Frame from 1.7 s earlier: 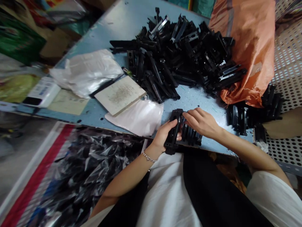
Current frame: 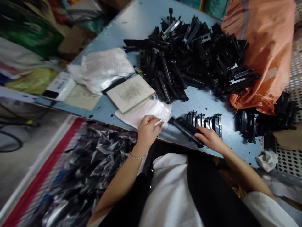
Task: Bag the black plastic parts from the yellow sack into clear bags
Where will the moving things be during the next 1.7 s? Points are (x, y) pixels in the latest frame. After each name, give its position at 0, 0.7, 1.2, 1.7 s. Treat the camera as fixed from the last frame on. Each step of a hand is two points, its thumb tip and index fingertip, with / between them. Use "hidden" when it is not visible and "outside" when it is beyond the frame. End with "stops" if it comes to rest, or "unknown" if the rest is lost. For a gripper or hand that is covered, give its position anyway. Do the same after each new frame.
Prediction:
long black plastic part: (187, 131) (166, 128) (160, 119) hidden
small clear plastic bag: hidden (151, 119) (159, 116) hidden
left hand: (163, 123)/(163, 122) (146, 117)/(151, 113) (161, 146)/(168, 133) unknown
right hand: (194, 134)/(191, 131) (168, 137)/(166, 140) (162, 133)/(162, 135) (191, 117)/(184, 117)

